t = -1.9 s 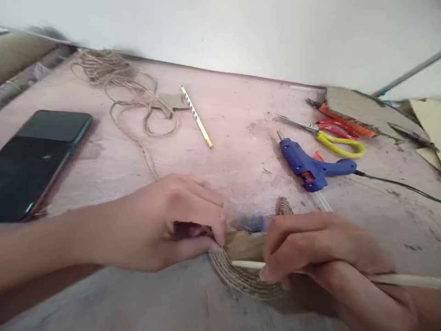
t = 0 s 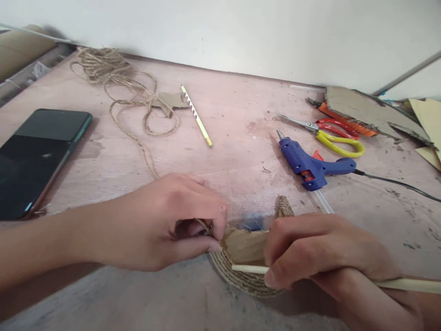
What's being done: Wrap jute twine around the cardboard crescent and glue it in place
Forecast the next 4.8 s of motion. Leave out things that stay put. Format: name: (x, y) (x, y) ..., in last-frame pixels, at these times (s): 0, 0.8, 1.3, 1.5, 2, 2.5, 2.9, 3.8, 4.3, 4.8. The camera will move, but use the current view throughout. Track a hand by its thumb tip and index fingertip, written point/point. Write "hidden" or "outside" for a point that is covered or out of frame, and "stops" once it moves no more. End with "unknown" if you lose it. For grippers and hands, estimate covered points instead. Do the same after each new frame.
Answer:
wooden stick: (338, 278) (334, 287) (338, 295) (342, 298) (340, 294) (329, 299) (338, 283) (354, 294) (360, 302) (366, 298)
jute twine: (127, 95) (120, 94) (106, 92) (106, 93) (106, 93) (104, 93) (105, 93) (109, 89) stops
left hand: (223, 239)/(216, 252) (222, 243)/(218, 254) (227, 245)/(223, 250) (226, 243)/(222, 249) (224, 245)/(222, 251) (218, 234)/(217, 255) (219, 228)/(218, 253) (223, 228)/(217, 252) stops
right hand: (295, 273)/(277, 314) (275, 304)/(266, 296) (262, 294)/(258, 296) (269, 300)/(263, 298) (261, 286)/(260, 292) (259, 293)/(256, 296) (262, 262)/(254, 272) (271, 280)/(267, 296) (273, 274)/(282, 303) (280, 275)/(291, 312)

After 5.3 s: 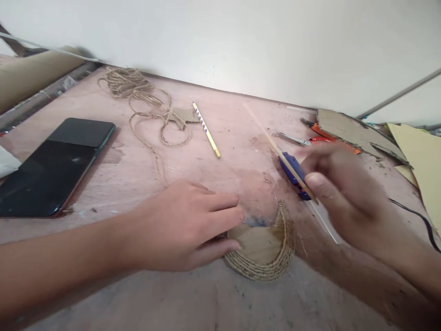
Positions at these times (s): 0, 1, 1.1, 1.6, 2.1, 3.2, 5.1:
twine-covered cardboard crescent: (260, 251) (241, 267) (240, 268) (239, 269) (240, 269) (244, 263) hidden
wooden stick: (279, 152) (257, 148) stops
blue hot glue gun: (296, 176) (358, 218) (353, 229) (333, 273) (332, 269) (338, 262) (348, 182)
jute twine: (143, 108) (159, 108) (160, 108) (162, 107) (165, 105) (176, 108) hidden
left hand: (245, 237)/(222, 235) (236, 239)/(227, 244) unknown
right hand: (305, 172)/(308, 174) (332, 214)/(327, 208) unknown

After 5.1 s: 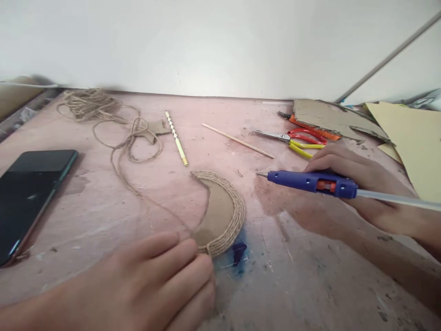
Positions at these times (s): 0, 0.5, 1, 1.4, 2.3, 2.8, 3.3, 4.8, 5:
twine-covered cardboard crescent: hidden hidden (256, 252) (255, 254) (238, 262) (237, 261) (237, 264) (234, 269) (234, 270)
wooden stick: (238, 141) (238, 141) (331, 142) (349, 236) (294, 263) (293, 260) (296, 261) (288, 262) (286, 263)
blue hot glue gun: (314, 183) (299, 216) stops
jute twine: hidden hidden (114, 135) (113, 137) (123, 139) (125, 141) (125, 142) (121, 143) (120, 143)
right hand: (323, 182)/(306, 179) (265, 156)/(265, 153) (295, 154)/(299, 158) (311, 173)/(314, 186) (274, 258)/(253, 295) (269, 263)/(264, 303) (267, 265)/(262, 302) (273, 259)/(252, 288) (269, 254)/(248, 291)

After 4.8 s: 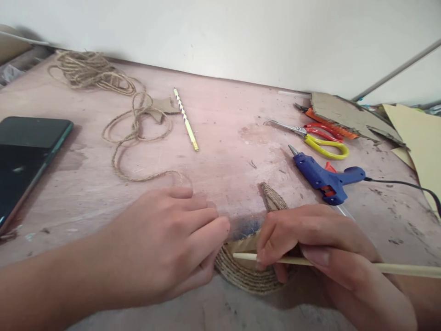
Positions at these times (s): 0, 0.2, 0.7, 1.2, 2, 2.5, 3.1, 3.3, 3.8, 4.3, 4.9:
wooden stick: (338, 264) (334, 264) (329, 262) (327, 263) (326, 265) (324, 263) (326, 261) (326, 264) (327, 266) (331, 271) (336, 264)
left hand: (226, 231)/(204, 255) (227, 230)/(201, 254) (223, 228)/(203, 252) (220, 229)/(210, 240) (219, 229)/(207, 242) (218, 228)/(207, 243) (219, 228)/(209, 241) (219, 227)/(207, 240) (218, 229)/(205, 243) (218, 228)/(204, 241) (209, 244)/(212, 261)
right hand: (296, 256)/(271, 285) (290, 250)/(267, 287) (286, 250)/(264, 284) (284, 250)/(265, 281) (282, 248)/(259, 282) (283, 246)/(260, 283) (281, 242)/(265, 277) (281, 247)/(263, 282) (282, 247)/(263, 281) (281, 246)/(262, 280) (283, 245)/(264, 283)

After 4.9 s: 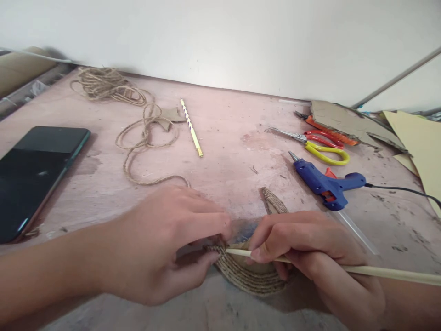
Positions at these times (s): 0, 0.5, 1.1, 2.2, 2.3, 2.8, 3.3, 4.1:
wooden stick: (334, 266) (337, 264) (334, 262) (344, 264) (345, 262) (343, 250) (344, 240) (345, 241)
left hand: (213, 245)/(216, 261) (214, 243)/(217, 263) (213, 250)/(216, 264) (229, 251)/(220, 251) (229, 251)/(219, 252) (233, 252)/(218, 252) stops
right hand: (284, 247)/(266, 284) (292, 251)/(279, 283) (352, 271)/(279, 273) (267, 270)/(268, 286) (269, 271)/(269, 286) (268, 263)/(269, 282) (268, 262)/(273, 283) (272, 260)/(274, 285)

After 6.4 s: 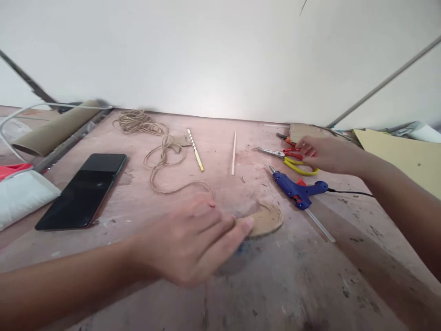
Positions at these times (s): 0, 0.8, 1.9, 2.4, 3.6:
twine-covered cardboard crescent: (263, 222) (154, 156) (157, 161) (159, 162) (163, 160)
red and yellow scissors: (291, 159) (290, 191) (265, 219) (260, 222) (269, 219)
jute twine: (158, 143) (137, 120) (145, 121) stops
left hand: (228, 233)/(246, 224) (200, 192)/(192, 214) (210, 209)/(204, 218) (210, 217)/(191, 240) (212, 208)/(205, 222)
right hand: (295, 153)/(294, 151) (276, 204)/(274, 182) (258, 237)/(263, 213) (249, 246)/(258, 214) (254, 242)/(262, 206)

